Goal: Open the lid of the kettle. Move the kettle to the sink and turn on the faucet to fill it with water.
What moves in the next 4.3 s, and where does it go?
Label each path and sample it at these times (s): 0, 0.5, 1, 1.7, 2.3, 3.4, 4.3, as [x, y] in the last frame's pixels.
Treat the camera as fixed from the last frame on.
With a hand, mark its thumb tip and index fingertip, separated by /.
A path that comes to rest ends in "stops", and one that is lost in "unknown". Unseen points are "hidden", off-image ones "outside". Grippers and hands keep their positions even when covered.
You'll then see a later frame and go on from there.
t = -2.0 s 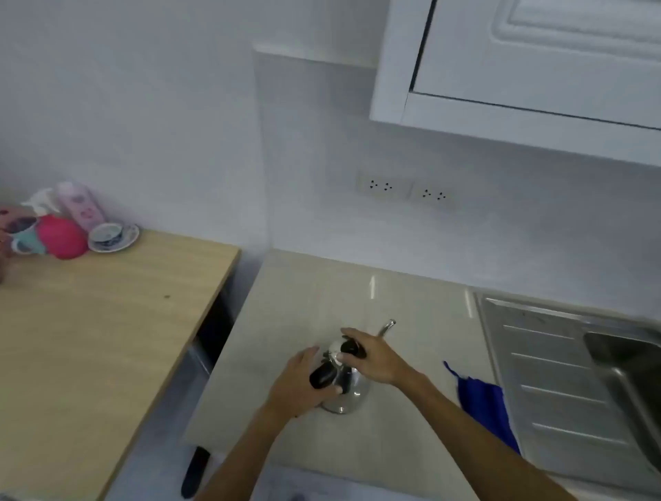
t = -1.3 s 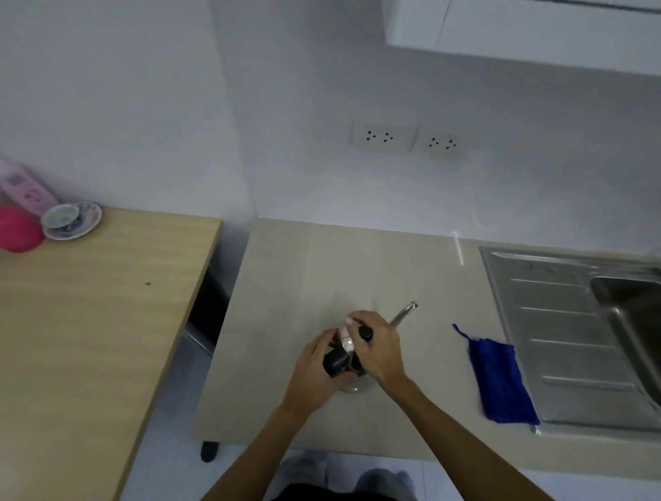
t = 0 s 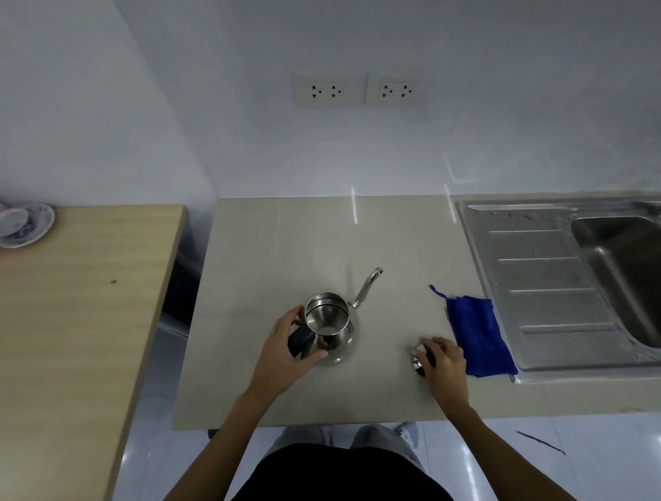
steel gooseneck kettle: [328, 326] [327, 328] [368, 330] outside outside outside outside
left hand: [325, 352]/[303, 309] [292, 353]/[293, 354] [340, 349]/[338, 367] outside outside outside outside
right hand: [418, 357]/[426, 348] [358, 304]/[349, 317] [393, 300]/[382, 310] outside outside outside outside

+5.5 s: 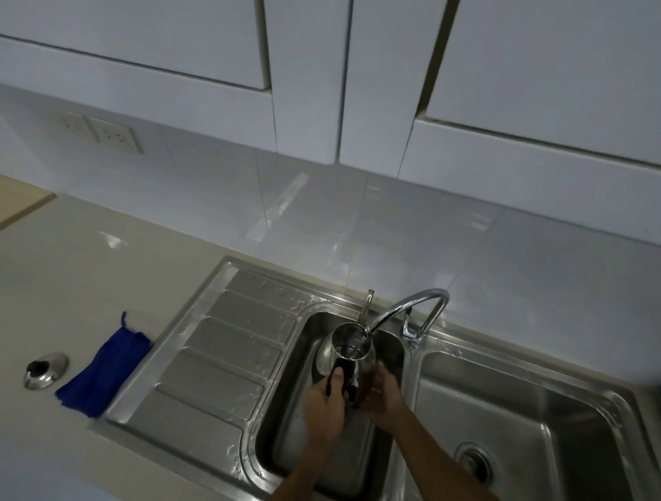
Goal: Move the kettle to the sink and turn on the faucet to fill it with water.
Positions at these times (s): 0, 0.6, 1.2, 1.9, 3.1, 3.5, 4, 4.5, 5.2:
left hand: [338, 372]/[351, 386] [342, 378]/[349, 402] [343, 381]/[349, 407] [337, 381]/[353, 406] [342, 388]/[353, 409] stops

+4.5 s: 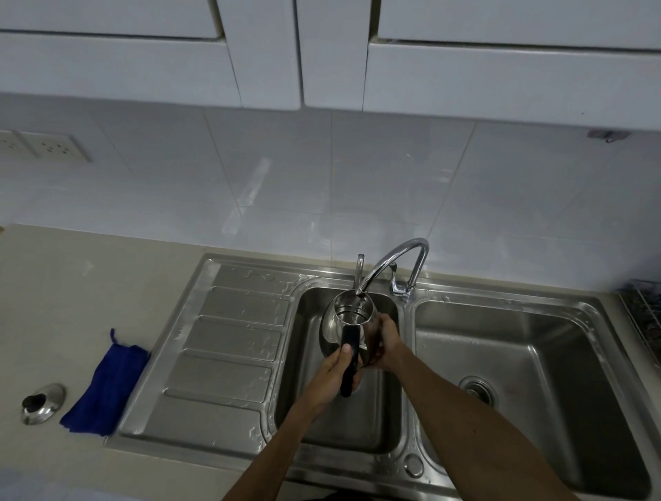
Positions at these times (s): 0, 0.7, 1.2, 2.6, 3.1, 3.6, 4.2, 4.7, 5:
left hand: [349, 345]/[361, 362] [347, 344]/[360, 362] [348, 346]/[359, 363] [347, 345]/[360, 362] [348, 344]/[360, 361] [348, 340]/[358, 360] [341, 339]/[352, 363] [339, 334]/[349, 356] [334, 337]/[341, 364]

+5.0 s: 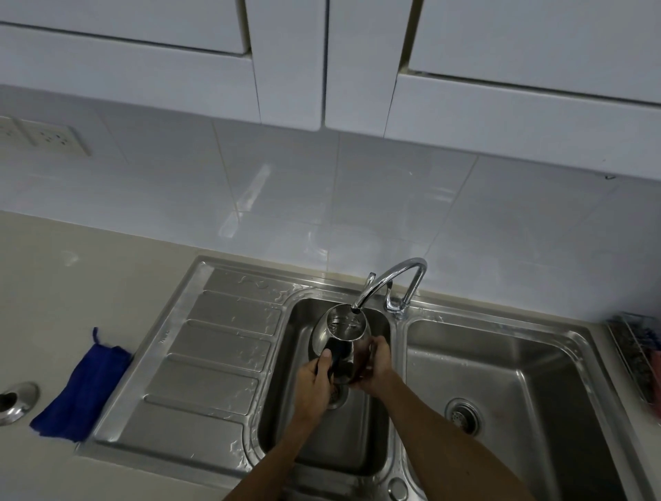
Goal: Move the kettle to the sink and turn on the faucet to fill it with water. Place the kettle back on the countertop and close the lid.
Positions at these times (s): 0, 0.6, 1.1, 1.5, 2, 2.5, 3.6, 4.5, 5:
steel gooseneck kettle: [342, 339] [340, 338] [339, 338] [337, 340] [336, 336] [342, 336] [307, 374] [1, 414] outside
left hand: [326, 352]/[331, 381] [324, 348]/[327, 376] [320, 349]/[330, 379] [319, 347]/[315, 378] [315, 347]/[316, 374] [321, 344]/[321, 372] [282, 385]/[285, 419] outside outside
right hand: [373, 337]/[352, 350] [368, 336]/[354, 345] [367, 336]/[352, 344] [382, 312]/[380, 310] [379, 288]/[375, 283] [383, 298]/[384, 283] [330, 339]/[324, 349] [84, 362]/[75, 369] outside

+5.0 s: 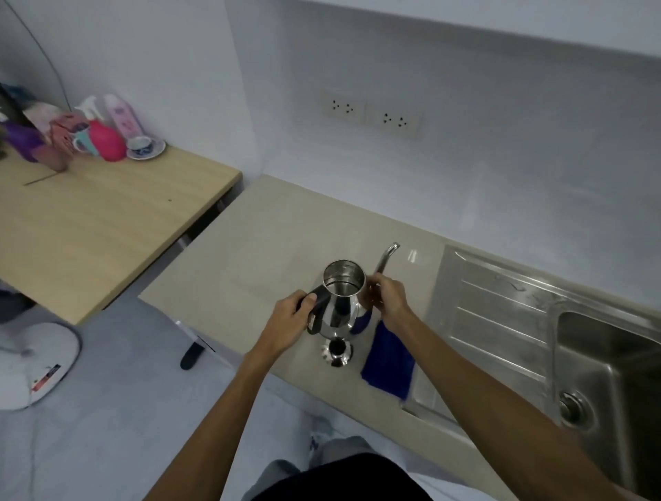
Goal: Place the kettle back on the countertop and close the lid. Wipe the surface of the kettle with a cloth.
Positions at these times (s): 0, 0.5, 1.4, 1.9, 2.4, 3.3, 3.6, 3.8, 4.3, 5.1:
steel gooseneck kettle: [342, 297] [300, 263] [283, 250] [281, 248] [281, 247] [278, 248] [279, 252] [278, 251] [279, 250] [286, 251]
steel kettle lid with black knob: [337, 351] [337, 351] [337, 351] [337, 351] [336, 349] [292, 232] [288, 234] [290, 237] [291, 241] [293, 246]
blue cloth: [389, 362] [389, 362] [389, 362] [389, 362] [389, 362] [389, 362] [389, 362] [389, 362] [389, 362] [392, 340]
left hand: [312, 297]/[313, 316] [271, 250]/[270, 263] [260, 242]/[253, 255] [270, 249]/[270, 226] [279, 260]/[281, 223] [280, 251]/[283, 219] [283, 253]/[284, 221] [282, 252]/[284, 222] [284, 247]/[285, 225] [293, 224]/[303, 222]
right hand: [368, 283]/[363, 285] [332, 262]/[330, 262] [318, 254]/[315, 250] [331, 309]/[336, 304] [327, 349]/[332, 336] [286, 226]/[288, 220] [283, 226]/[285, 222] [286, 227]/[285, 220] [291, 233]/[288, 232] [368, 345]/[392, 341]

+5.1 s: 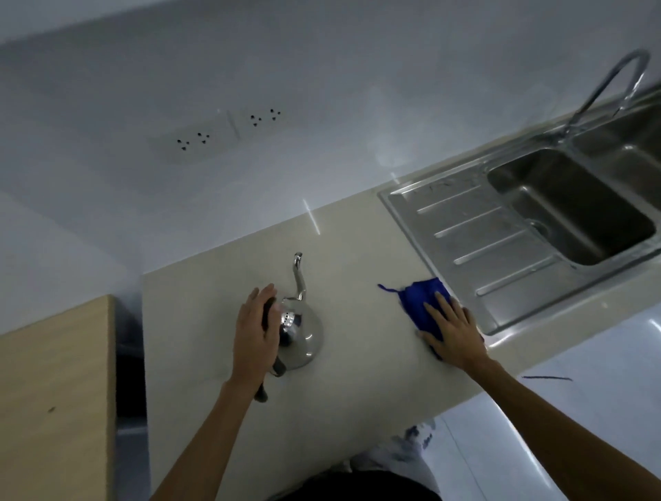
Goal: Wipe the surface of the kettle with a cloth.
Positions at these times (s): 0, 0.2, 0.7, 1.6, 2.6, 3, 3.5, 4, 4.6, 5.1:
steel gooseneck kettle: [292, 335] [297, 333] [294, 331] [286, 325] [288, 329] [291, 328] [293, 326] [297, 350] [294, 345] [287, 336]
blue cloth: [428, 308] [434, 303] [321, 316] [286, 299] [305, 324] [312, 314] [312, 301] [344, 363] [340, 335] [294, 324]
left hand: [274, 304]/[274, 290] [274, 304]/[276, 294] [275, 304]/[278, 293] [273, 303]/[278, 293] [274, 306]/[281, 294] [274, 306]/[281, 297] [277, 303]/[279, 287] [280, 326]/[282, 299] [271, 315]/[262, 293] [268, 309]/[257, 279]
right hand: [421, 332]/[429, 309] [426, 331]/[429, 309] [319, 303]/[310, 306] [303, 299]/[292, 288] [291, 346]/[315, 326] [322, 311]/[314, 301] [319, 291]/[307, 295] [360, 351]/[341, 346] [355, 328]/[344, 314] [304, 323]/[294, 314]

